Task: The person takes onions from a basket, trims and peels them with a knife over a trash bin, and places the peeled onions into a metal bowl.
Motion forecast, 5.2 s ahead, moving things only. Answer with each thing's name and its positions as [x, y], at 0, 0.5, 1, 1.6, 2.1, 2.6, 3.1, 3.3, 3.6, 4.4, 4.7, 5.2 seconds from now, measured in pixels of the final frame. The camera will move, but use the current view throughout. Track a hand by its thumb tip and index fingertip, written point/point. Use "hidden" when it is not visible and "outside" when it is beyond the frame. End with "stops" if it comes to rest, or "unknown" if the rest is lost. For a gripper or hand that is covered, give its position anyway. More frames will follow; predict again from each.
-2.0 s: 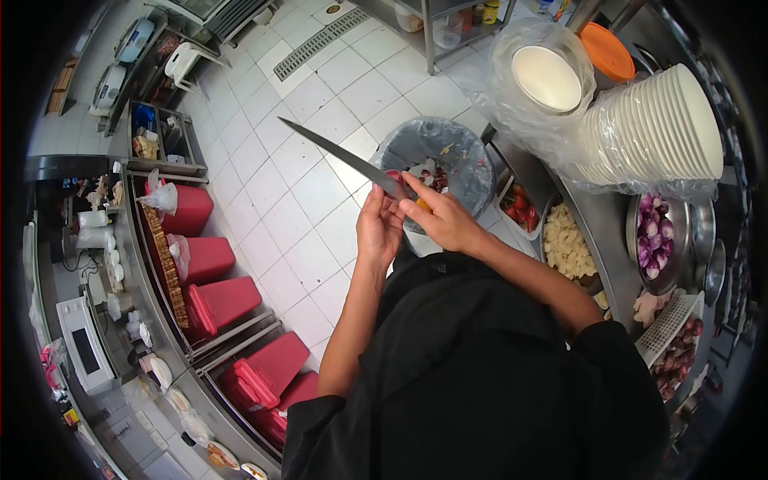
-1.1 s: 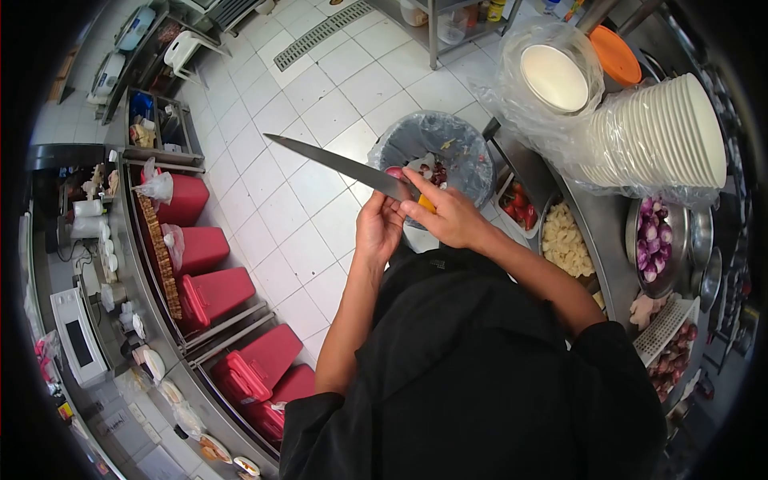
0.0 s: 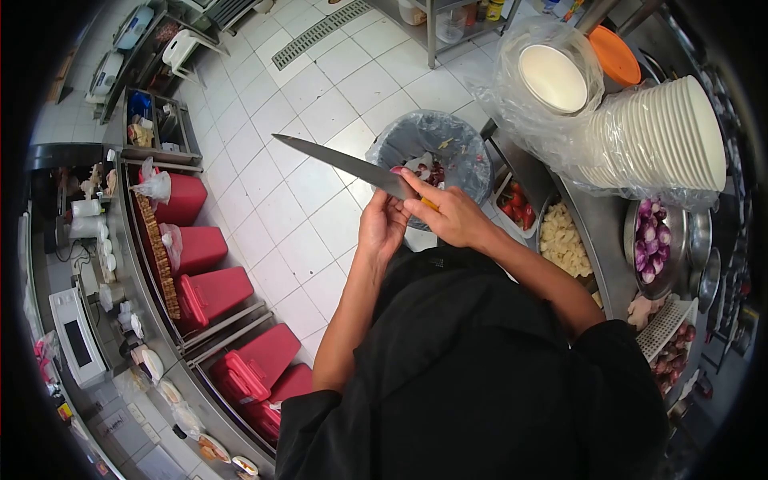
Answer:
chef's knife with yellow handle: [379, 176] [383, 176] [393, 172] [409, 170] [415, 166] [428, 159] [396, 160] [384, 164] [386, 170] [389, 174] [391, 178] [410, 166]
left hand: [384, 176]/[401, 171] [383, 176]/[402, 171] [390, 173]/[407, 171] [393, 180]/[404, 175] [399, 192]/[398, 168] [401, 189]/[396, 165] [384, 177]/[389, 165] [384, 167]/[396, 163] [384, 172]/[401, 163] [393, 174]/[409, 167] [389, 179]/[403, 173] [385, 184]/[401, 171]
right hand: [412, 202]/[408, 167] [414, 201]/[415, 164] [422, 197]/[417, 164] [431, 179]/[418, 169] [436, 177]/[423, 166] [441, 164]/[433, 160] [418, 176]/[418, 157] [418, 191]/[421, 159] [423, 197]/[421, 158] [424, 203]/[424, 162] [425, 206]/[421, 173] [433, 178]/[416, 172]

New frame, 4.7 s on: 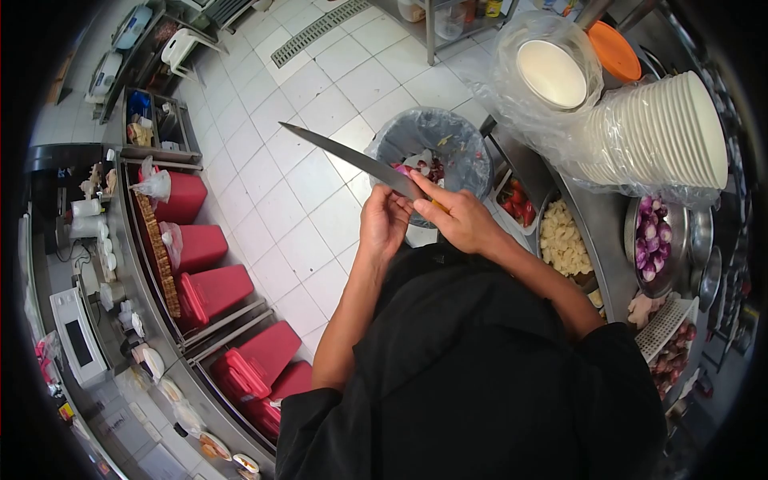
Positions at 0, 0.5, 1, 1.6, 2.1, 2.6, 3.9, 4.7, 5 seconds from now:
chef's knife with yellow handle: [388, 175] [407, 163] [412, 158] [390, 176] [401, 174] [412, 174] [406, 171] [410, 164] [413, 164]
left hand: [387, 176]/[401, 170] [382, 181]/[399, 168] [388, 180]/[393, 167] [401, 183]/[389, 169] [405, 189]/[394, 167] [395, 185]/[393, 172] [395, 171]/[399, 164] stops
right hand: [422, 203]/[418, 170] [430, 175]/[413, 169] [430, 168]/[416, 167] [424, 194]/[419, 166] [427, 188]/[415, 175] [435, 185]/[422, 176] [429, 186]/[417, 168] [431, 175]/[414, 167] [433, 175]/[416, 173]

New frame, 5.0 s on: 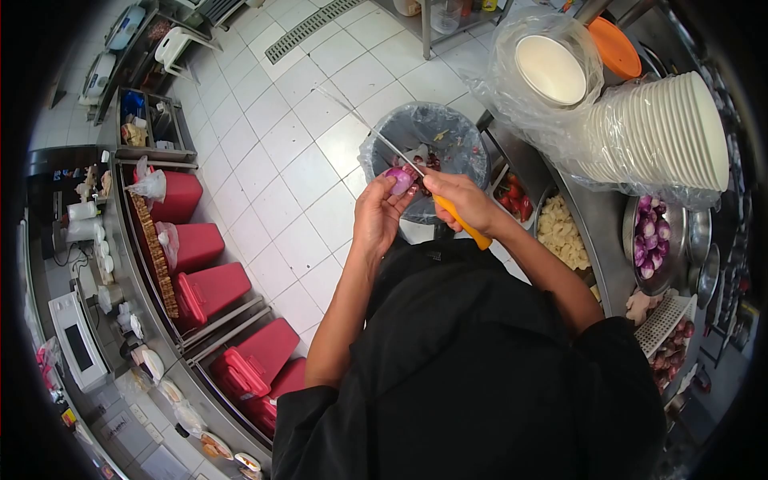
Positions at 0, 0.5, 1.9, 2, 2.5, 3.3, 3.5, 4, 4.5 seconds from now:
chef's knife with yellow handle: [409, 162] [407, 166] [411, 154] [411, 154] [417, 154] [389, 168] [392, 167] [392, 173] [402, 168]
small red onion: [398, 181] [393, 178] [394, 180] [392, 180] [389, 178] [386, 178] [388, 180] [386, 188] [383, 187]
left hand: [387, 173]/[399, 168] [387, 173]/[394, 165] [386, 174]/[392, 162] [385, 175]/[390, 162] [381, 172]/[386, 162] [386, 173]/[385, 162] [388, 174]/[384, 162] [382, 183]/[380, 169] [375, 189]/[380, 170]
right hand: [429, 173]/[412, 171] [426, 176]/[412, 165] [427, 160]/[411, 167] [425, 160]/[411, 168] [421, 150]/[425, 144] [406, 179]/[400, 165] [410, 178]/[402, 166] [407, 181]/[399, 173] [408, 170]/[399, 169]

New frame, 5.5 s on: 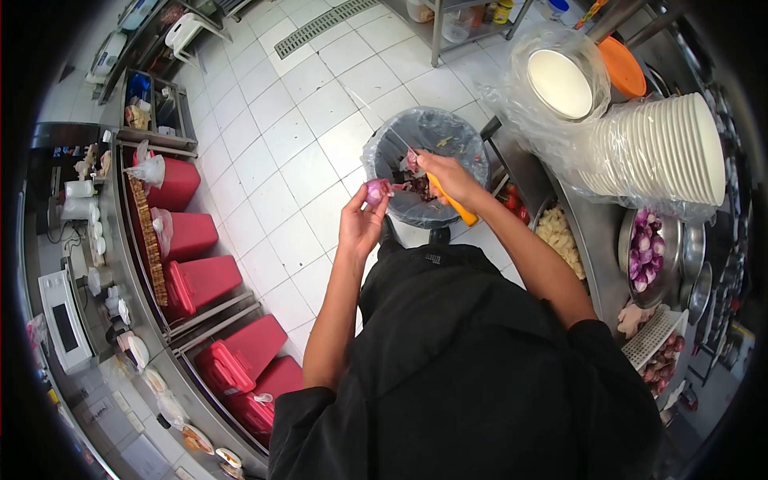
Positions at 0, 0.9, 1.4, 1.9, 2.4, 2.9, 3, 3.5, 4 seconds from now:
chef's knife with yellow handle: [415, 152] [404, 165] [410, 165] [367, 184] [373, 180] [406, 166] [406, 162] [412, 163] [403, 177]
small red onion: [377, 192] [389, 180] [381, 190] [375, 179] [379, 181] [386, 193] [382, 194] [373, 198] [383, 191]
left hand: [362, 183]/[373, 179] [381, 174]/[387, 170] [369, 186]/[373, 175] [386, 190]/[379, 170] [391, 190]/[380, 169] [382, 200]/[380, 172] [376, 198]/[379, 171] [362, 199]/[370, 178] [380, 198]/[376, 173]
right hand: [422, 151]/[413, 158] [414, 163]/[422, 193] [416, 166]/[412, 170] [400, 204]/[399, 170] [405, 201]/[400, 173] [419, 169]/[403, 170] [420, 165]/[405, 173] [417, 162]/[420, 179] [417, 168]/[434, 202]

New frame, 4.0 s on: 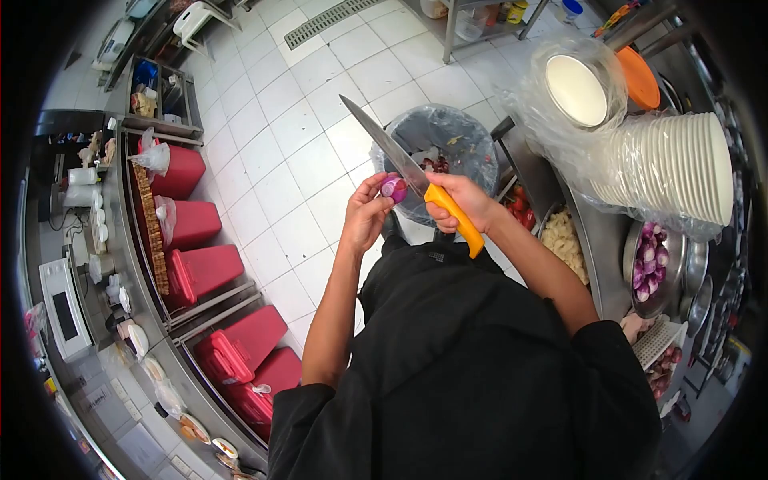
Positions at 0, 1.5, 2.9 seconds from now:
chef's knife with yellow handle: [415, 176] [468, 189] [473, 383]
small red onion: [394, 188] [376, 208] [666, 237]
left hand: [390, 195]/[387, 170] [373, 211]/[366, 192] [668, 252]/[675, 235]
right hand: [429, 168]/[445, 203] [462, 167]/[458, 180] [480, 378]/[470, 377]

